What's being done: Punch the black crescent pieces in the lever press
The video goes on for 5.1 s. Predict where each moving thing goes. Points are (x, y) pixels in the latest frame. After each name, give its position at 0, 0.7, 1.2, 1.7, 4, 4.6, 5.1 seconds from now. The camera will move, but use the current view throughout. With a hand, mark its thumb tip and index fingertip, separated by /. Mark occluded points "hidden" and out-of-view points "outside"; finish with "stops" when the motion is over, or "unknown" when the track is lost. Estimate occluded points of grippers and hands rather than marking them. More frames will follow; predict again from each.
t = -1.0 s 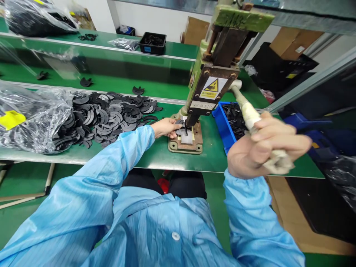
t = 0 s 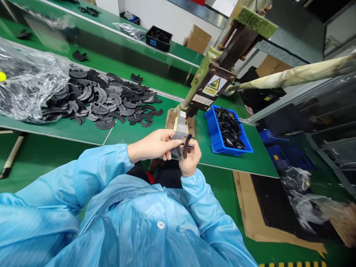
black crescent assembly: (182, 145) (174, 147) (174, 146) (177, 148) (162, 83) stops
left hand: (187, 142)/(177, 146) (180, 145)/(170, 145) (179, 146)/(171, 149) (186, 145)/(180, 147) (172, 135)/(162, 140) (170, 135)/(161, 139) (171, 140)/(162, 145)
right hand: (180, 145)/(180, 143) (179, 152)/(177, 149) (180, 151)/(178, 148) (185, 152)/(185, 149) unknown

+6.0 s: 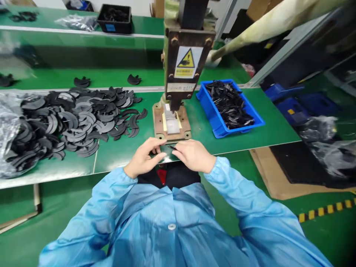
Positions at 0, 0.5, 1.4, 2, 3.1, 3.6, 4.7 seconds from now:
tape-wrapped press lever: (273, 24) (273, 24) (310, 5) (226, 101) (224, 101) stops
thin black strip: (169, 148) (166, 152) (170, 116) (172, 116) (172, 116) (172, 116) hidden
black crescent piece: hidden hidden hidden hidden (142, 104) (163, 113) (169, 120)
left hand: (164, 153)/(165, 142) (166, 154)/(167, 151) (166, 117)/(169, 116) (157, 116)/(161, 113) (148, 109)/(141, 109) (168, 114)/(160, 110) (175, 113)/(167, 115)
right hand: (174, 151)/(179, 152) (172, 154)/(170, 151) unknown

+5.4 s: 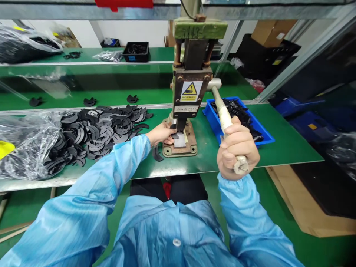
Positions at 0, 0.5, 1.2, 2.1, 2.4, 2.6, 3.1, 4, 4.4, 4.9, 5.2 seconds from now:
tape-wrapped press lever: (225, 119) (224, 117) (224, 118) (226, 118) (225, 117) (225, 118) (282, 53) (287, 51) stops
thin black strip: hidden hidden hidden hidden hidden hidden (175, 133) (181, 155) (181, 154) (181, 153) hidden
black crescent piece: (175, 135) (176, 134) (176, 133) (176, 133) (176, 133) (176, 133) (170, 134) (169, 157) (165, 158) (168, 148) (151, 114)
black crescent piece: (157, 154) (157, 154) (155, 149) (167, 128) (168, 130) (167, 129) (162, 135) (162, 156) (167, 164) (163, 157) hidden
left hand: (179, 130)/(174, 130) (176, 126)/(173, 129) (161, 158)/(159, 145) (174, 130)/(167, 132) (175, 131)/(168, 131) (174, 131)/(169, 132) (171, 131)/(163, 135) (173, 152)/(164, 157) (170, 156)/(162, 163) (168, 148)/(163, 154) (156, 111)/(151, 113)
right hand: (222, 151)/(224, 154) (224, 154)/(224, 154) (221, 153)/(226, 153) (223, 152)/(228, 154) (224, 152)/(229, 155) (223, 152)/(229, 156) (250, 89)/(281, 58) (175, 159)/(175, 153) (176, 163)/(174, 160) (183, 159)/(182, 152) (208, 147)/(207, 143)

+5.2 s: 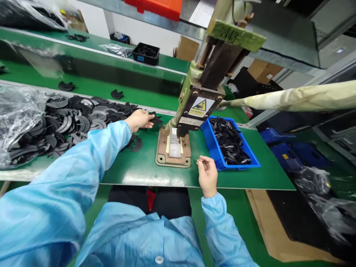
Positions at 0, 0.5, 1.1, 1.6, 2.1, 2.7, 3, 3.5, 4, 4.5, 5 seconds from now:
tape-wrapped press lever: (292, 99) (292, 99) (292, 99) (292, 99) (292, 99) (292, 99) (292, 99) (293, 96) (237, 139) (228, 140) (229, 140)
black crescent piece: (154, 118) (163, 102) (153, 103) stops
thin black strip: hidden hidden hidden (236, 158) (222, 160) (175, 184) (177, 184) (176, 142) stops
left hand: (157, 116)/(152, 117) (162, 104)/(159, 105) (148, 159)/(146, 166) (153, 164)/(148, 170) (154, 165)/(152, 166) (166, 188)/(170, 181) (166, 184)/(169, 181) (169, 141)/(171, 140) (170, 141)/(174, 141) (143, 127)/(146, 124) (142, 132)/(144, 125)
right hand: (202, 162)/(202, 158) (202, 161)/(200, 158) (241, 161)/(236, 160) (236, 153)/(242, 158) (225, 163)/(226, 159) (175, 185)/(175, 180) (177, 184)/(177, 178) outside/(334, 93) (245, 172)/(241, 174) (225, 177)/(224, 178) (226, 177)/(224, 178)

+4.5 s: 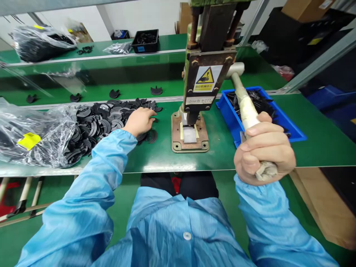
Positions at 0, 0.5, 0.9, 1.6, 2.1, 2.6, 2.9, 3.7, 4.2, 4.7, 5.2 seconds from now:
tape-wrapped press lever: (248, 113) (249, 112) (250, 113) (253, 115) (254, 115) (255, 115) (256, 114) (253, 113) stops
black crescent piece: hidden (157, 121) (166, 124) (181, 122) (183, 125) (184, 127) (184, 129) (189, 129) stops
black crescent piece: hidden hidden hidden hidden hidden hidden hidden (156, 137) (157, 135) (161, 132) (163, 130)
left hand: (155, 120)/(158, 116) (155, 125)/(156, 118) (166, 130)/(164, 124) (189, 125)/(178, 125) (189, 121)/(182, 124) (188, 123)/(181, 125) (190, 124)/(181, 127) (190, 138)/(189, 136) (157, 140)/(151, 135) (160, 136)/(158, 134) (165, 136)/(158, 135)

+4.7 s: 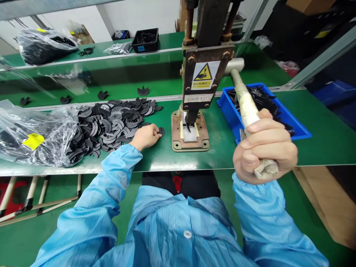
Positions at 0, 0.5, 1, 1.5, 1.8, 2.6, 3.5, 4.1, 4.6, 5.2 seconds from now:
tape-wrapped press lever: (248, 108) (250, 109) (250, 111) (250, 110) (250, 110) (249, 108) (337, 4) stops
black crescent piece: (188, 126) (188, 126) (188, 126) (188, 126) (188, 126) (188, 126) (189, 150) (184, 153) (186, 152) (190, 153)
black crescent piece: (161, 131) (163, 129) (167, 124) (179, 124) (181, 124) (180, 124) (168, 154) (172, 164) (176, 166) (181, 165)
left hand: (160, 136)/(158, 133) (165, 135)/(159, 134) (170, 131)/(163, 131) (184, 123)/(178, 124) (186, 124)/(179, 123) (186, 124)/(179, 124) (180, 150)/(172, 153) (177, 153)/(169, 153) (181, 154)/(170, 160) (186, 153)/(179, 152)
right hand: (245, 156)/(247, 156) (243, 156)/(246, 155) (245, 157)/(246, 155) (247, 156)/(245, 155) (248, 156)/(246, 156) (254, 154)/(253, 153) (179, 154)/(181, 152) (182, 159)/(181, 157) (186, 162)/(184, 160) (191, 163)/(188, 161)

